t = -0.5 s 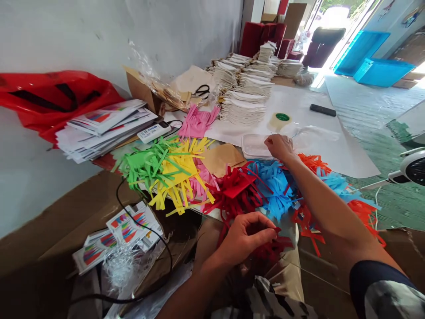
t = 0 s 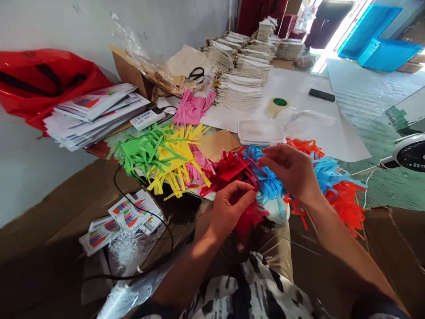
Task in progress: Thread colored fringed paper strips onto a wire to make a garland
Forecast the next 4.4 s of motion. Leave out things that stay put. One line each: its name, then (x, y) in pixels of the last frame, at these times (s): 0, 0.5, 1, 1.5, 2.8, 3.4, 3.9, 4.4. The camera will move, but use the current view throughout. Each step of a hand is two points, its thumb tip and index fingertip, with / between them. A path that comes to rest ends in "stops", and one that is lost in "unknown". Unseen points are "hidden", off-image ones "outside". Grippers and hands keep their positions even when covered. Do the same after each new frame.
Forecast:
red fringed paper tassel: (250, 217) (261, 218) (264, 223) (264, 220) (316, 165) (296, 151) (296, 144) (260, 185)
thin wire twist tie: (260, 165) (284, 209) (288, 219) (286, 218) hidden hidden hidden hidden
left hand: (258, 193)/(254, 194) (280, 213)/(281, 214) (286, 222)/(289, 224) (284, 223)/(288, 210) (278, 214)/(279, 207) (278, 219)/(282, 221) (273, 212)/(277, 213) (264, 199)/(264, 187)
right hand: (260, 159)/(263, 155) (292, 216)/(290, 210) (291, 227)/(292, 217) (289, 222)/(289, 223) (358, 177)/(351, 163) (291, 159)/(289, 159) (312, 136)/(306, 134) (271, 175)/(268, 170)

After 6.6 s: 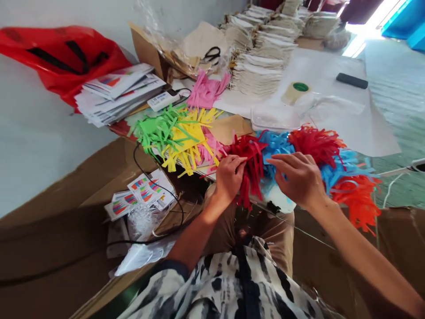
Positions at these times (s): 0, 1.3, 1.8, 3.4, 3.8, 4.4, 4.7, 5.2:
pink fringed paper sheet: (210, 149) (210, 149) (210, 149) (212, 147) (215, 148) (205, 142) (204, 143) (217, 102)
brown kraft paper sheet: (230, 129) (234, 106) (245, 113) (251, 120) stops
left hand: (245, 161)/(248, 158) (202, 152)/(205, 145) (226, 153)/(223, 148) (208, 153)/(213, 148) (206, 148)/(209, 146) (197, 148)/(194, 138) (194, 147)/(193, 139) (198, 147)/(200, 146)
right hand: (280, 167)/(269, 161) (237, 97)/(240, 110) (240, 121)/(240, 121) (224, 155)/(217, 153) unknown

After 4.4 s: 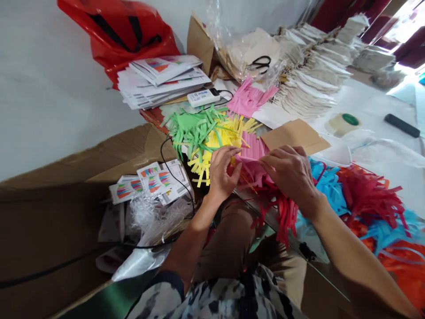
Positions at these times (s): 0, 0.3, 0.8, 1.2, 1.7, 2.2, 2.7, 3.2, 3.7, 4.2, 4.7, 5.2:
pink fringed paper sheet: (252, 158) (253, 160) (302, 126) (351, 195) outside outside (368, 291) (358, 274) (354, 273) (347, 264) (343, 262) (346, 265)
left hand: (241, 162)/(242, 151) (241, 162)/(241, 152) (241, 161)/(241, 159) (271, 191)/(280, 181) outside outside (342, 250)/(341, 231) (326, 279)/(335, 273) (327, 268)/(320, 263) (317, 243)/(310, 245) (317, 244)/(309, 242) (324, 244)/(325, 237)
right hand: (260, 161)/(262, 166) (262, 159)/(260, 163) (364, 114)/(337, 116) unknown

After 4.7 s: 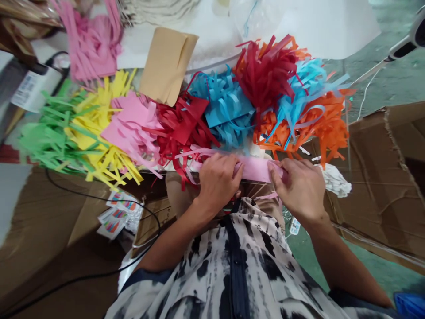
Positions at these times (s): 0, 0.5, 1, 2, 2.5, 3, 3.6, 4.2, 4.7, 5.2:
pink fringed paper sheet: (254, 168) (255, 169) (265, 170) (255, 169) (272, 176) (258, 171) (254, 168) (259, 171) (264, 171) (264, 169)
left hand: (242, 164)/(237, 167) (243, 162)/(244, 155) (250, 175)/(260, 174) (202, 167)/(217, 159) (254, 185)/(264, 178) (245, 176)/(242, 177) (240, 164)/(233, 168) (245, 173)/(254, 177) (243, 179)/(249, 181) (254, 171)/(252, 171)
right hand: (270, 167)/(276, 170) (269, 165)/(276, 170) (285, 187)/(273, 173) (282, 191)/(270, 184) (309, 195)/(301, 187) (278, 179)/(275, 177) (272, 168)/(279, 172) (274, 178)/(263, 175) (286, 184)/(275, 178) (274, 174)/(272, 172)

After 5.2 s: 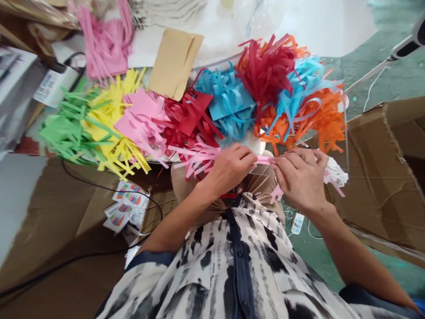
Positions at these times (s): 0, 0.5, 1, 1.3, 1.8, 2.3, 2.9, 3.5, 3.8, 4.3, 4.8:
pink fringed paper sheet: (264, 160) (259, 158) (257, 158) (262, 158) (263, 158) (251, 158) (262, 158) (259, 157) (259, 157) (264, 157) (252, 172)
left hand: (255, 162)/(253, 163) (248, 159)/(243, 161) (240, 152)/(233, 156) (249, 155)/(253, 154) (249, 161)/(255, 161) (231, 155)/(236, 159) (256, 157)/(253, 158) (245, 152)/(241, 155) (237, 152)/(243, 149) (239, 157)/(255, 157) (244, 177)/(251, 175)
right hand: (273, 165)/(272, 163) (275, 162)/(276, 164) (275, 160)/(280, 164) (273, 161)/(267, 157) (284, 172)/(277, 164) (272, 163)/(267, 163) (272, 159)/(271, 161) (275, 157)/(279, 159) (277, 157)/(279, 159) (278, 161)/(270, 153) (261, 178)/(252, 173)

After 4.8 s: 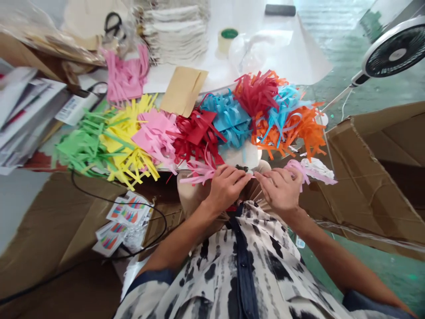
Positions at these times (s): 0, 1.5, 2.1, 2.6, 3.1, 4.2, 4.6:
pink fringed paper sheet: (253, 175) (256, 222) (262, 262) (198, 167) (195, 157) (237, 206) (243, 201)
left hand: (246, 179)/(252, 177) (285, 207)/(269, 197) (325, 257)/(301, 220) (209, 126)/(213, 134) (207, 119)/(212, 128) (256, 176)/(253, 177) (267, 190)/(268, 190)
right hand: (261, 180)/(253, 176) (273, 185)/(267, 185) (331, 222)/(322, 218) (228, 66)/(228, 70) (218, 84)/(222, 79) (269, 171)/(267, 171) (277, 187)/(274, 187)

